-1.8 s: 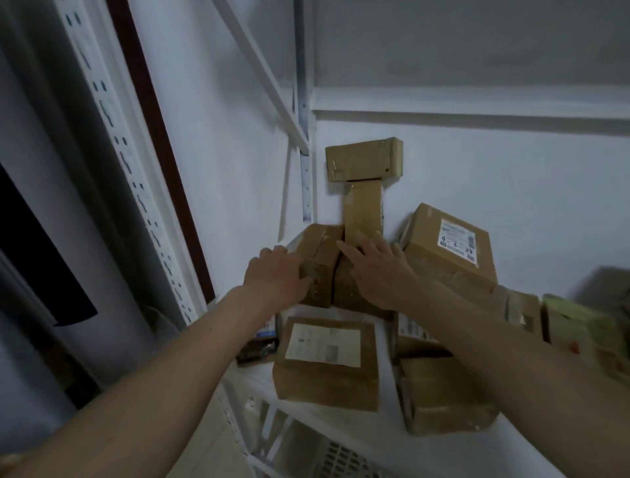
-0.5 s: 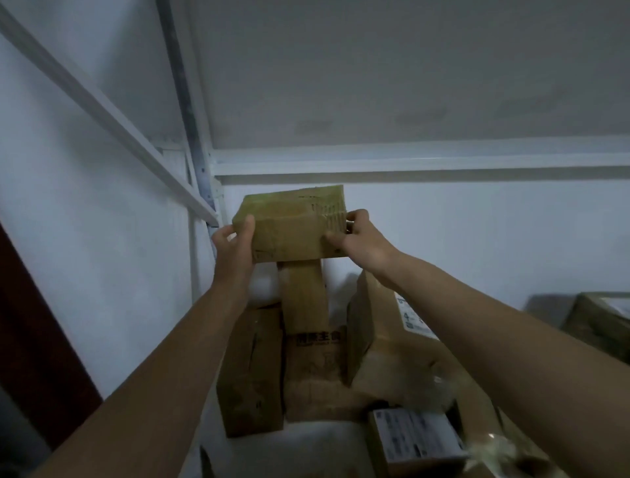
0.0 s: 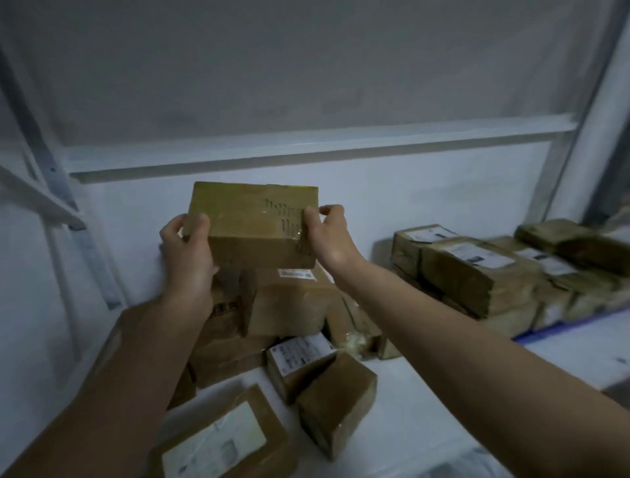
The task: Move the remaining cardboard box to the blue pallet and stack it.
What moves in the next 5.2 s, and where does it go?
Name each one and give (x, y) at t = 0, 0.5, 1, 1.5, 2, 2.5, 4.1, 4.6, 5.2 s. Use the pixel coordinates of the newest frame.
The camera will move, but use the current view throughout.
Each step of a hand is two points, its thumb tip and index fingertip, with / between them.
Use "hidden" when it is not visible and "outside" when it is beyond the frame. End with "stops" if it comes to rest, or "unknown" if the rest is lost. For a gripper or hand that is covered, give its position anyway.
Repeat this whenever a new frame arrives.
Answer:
small cardboard box with yellow-green tape: (254, 224) (426, 250) (605, 190) (584, 202) (516, 220) (490, 231) (481, 229) stops
left hand: (197, 214)/(189, 216) (360, 223)/(359, 230) (546, 175)/(533, 184) (542, 191)/(535, 201) (492, 214)/(482, 222) (476, 224)/(462, 230) (453, 274)/(436, 287) (435, 362)/(415, 380) outside
right hand: (309, 204)/(320, 209) (467, 227)/(480, 218) outside (615, 184)/(612, 187) (534, 205)/(529, 210) (505, 217)/(499, 220) (460, 263)/(430, 248) (445, 351)/(406, 334) outside

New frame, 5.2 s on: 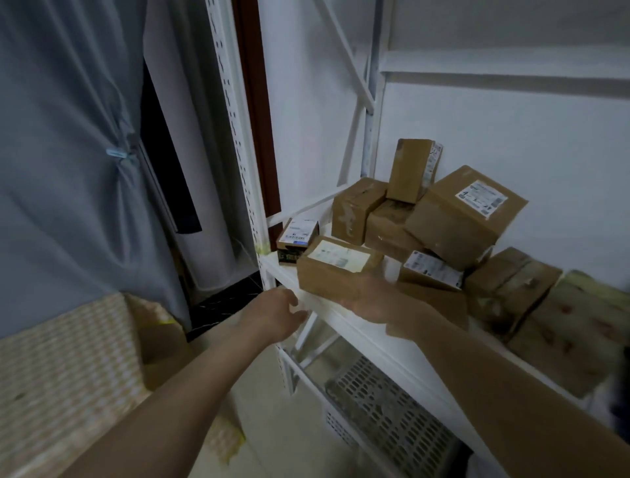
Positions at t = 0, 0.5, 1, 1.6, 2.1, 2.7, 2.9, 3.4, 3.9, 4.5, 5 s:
wide cardboard box with pale label: (339, 269) (337, 271) (343, 273) (368, 250) (484, 318) outside outside outside outside outside outside
left hand: (309, 307)/(297, 299) (306, 284)/(294, 267) (315, 278)/(320, 261) (331, 246)/(335, 226) (427, 302)/(442, 281) outside outside outside outside outside outside
right hand: (341, 298)/(344, 284) (349, 271)/(374, 254) (355, 260)/(380, 258) (355, 238)/(397, 234) (460, 329)/(516, 303) unknown

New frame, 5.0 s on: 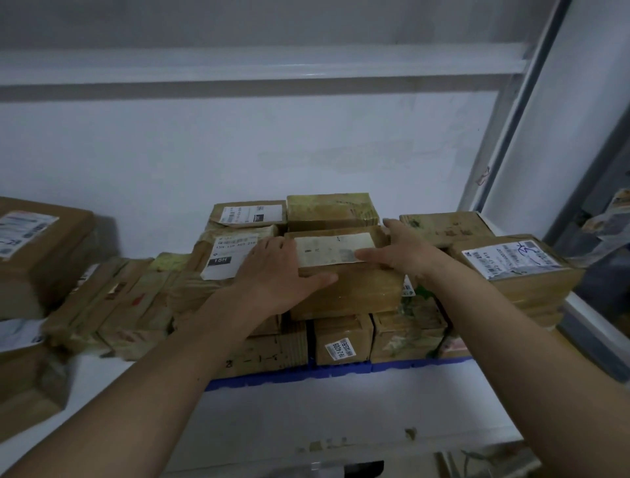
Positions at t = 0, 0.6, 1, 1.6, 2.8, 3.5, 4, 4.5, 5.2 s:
left hand: (336, 274)/(297, 245) (162, 310)/(130, 285) (13, 419)/outside outside outside outside outside outside outside
right hand: (352, 252)/(368, 226) (169, 289)/(151, 261) (68, 370)/(66, 352) outside outside outside outside outside outside

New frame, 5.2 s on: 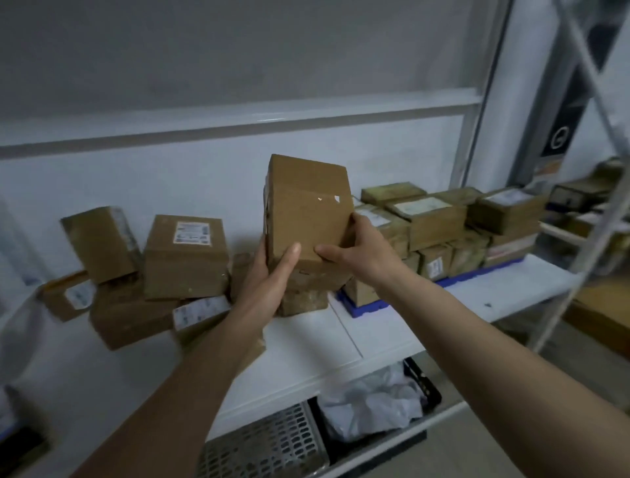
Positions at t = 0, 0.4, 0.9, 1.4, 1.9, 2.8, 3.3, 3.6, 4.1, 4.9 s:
plain brown cardboard box with white flecks: (309, 221) (452, 202) (484, 164) (467, 147) (474, 147) (478, 168) (471, 161) (471, 165) (474, 177) (477, 176)
left hand: (297, 237)/(280, 222) (440, 213)/(405, 205) (475, 160)/(446, 166) (451, 139)/(441, 145) (455, 138)/(450, 145) (468, 157)/(465, 171) (463, 151)/(444, 161) (462, 154)/(444, 165) (451, 159)/(424, 162) (449, 168)/(444, 178)
right hand: (313, 245)/(339, 216) (446, 224)/(463, 207) (491, 168)/(505, 167) (481, 151)/(502, 125) (488, 143)/(493, 132) (470, 163)/(466, 160) (475, 152)/(477, 153) (477, 158)/(475, 157) (485, 156)/(488, 166) (481, 160)/(475, 173)

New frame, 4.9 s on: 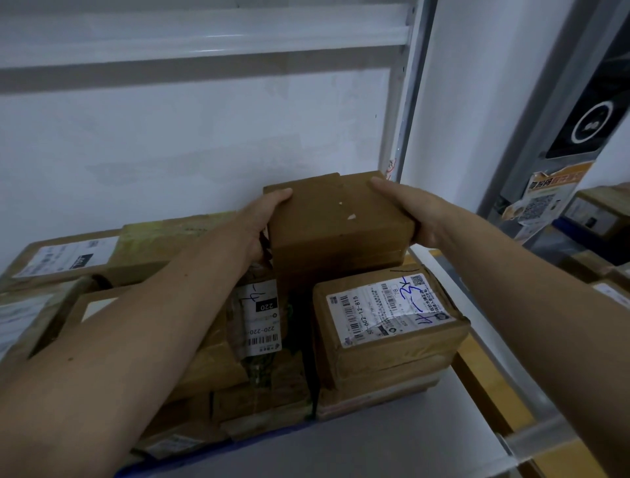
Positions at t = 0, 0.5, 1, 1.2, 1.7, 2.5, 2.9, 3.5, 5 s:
plain brown cardboard box with white flecks: (338, 227) (337, 222) (337, 222) (333, 225) (333, 225) (331, 221) (326, 214) (356, 217) (361, 210)
left hand: (297, 194)/(295, 211) (297, 188)/(301, 208) (291, 178)/(257, 163) (269, 191)/(247, 177) (223, 230)/(210, 212) (291, 194)/(268, 190) (306, 199)/(286, 224) (343, 194)/(327, 219) (220, 227)/(188, 206)
right hand: (368, 183)/(370, 203) (367, 178)/(366, 201) (348, 183)/(364, 142) (317, 195)/(311, 159) (268, 213)/(271, 187) (341, 187)/(377, 168) (325, 184)/(352, 161) (365, 184)/(374, 196) (243, 212)/(244, 173)

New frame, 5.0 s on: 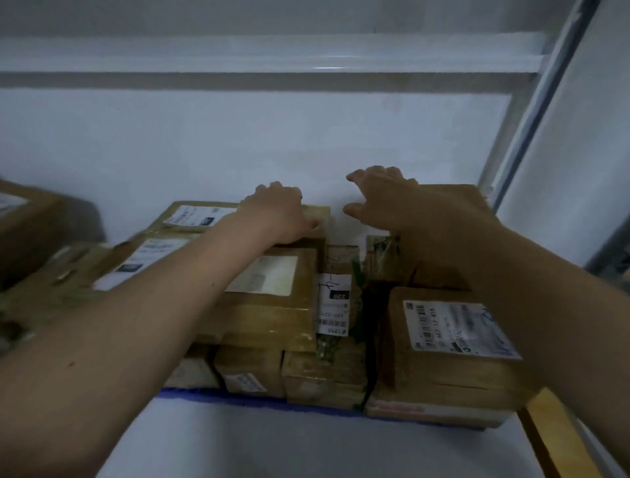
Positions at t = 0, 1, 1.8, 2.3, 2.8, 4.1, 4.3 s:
narrow worn cardboard box with clear tape: (54, 281) (54, 281) (54, 281) (54, 281) (58, 282) (28, 270) (8, 234)
left hand: (320, 216)/(297, 194) outside outside outside outside/(8, 296) outside outside
right hand: (342, 207)/(349, 174) outside outside outside (7, 326)/(42, 292) outside/(3, 261) outside

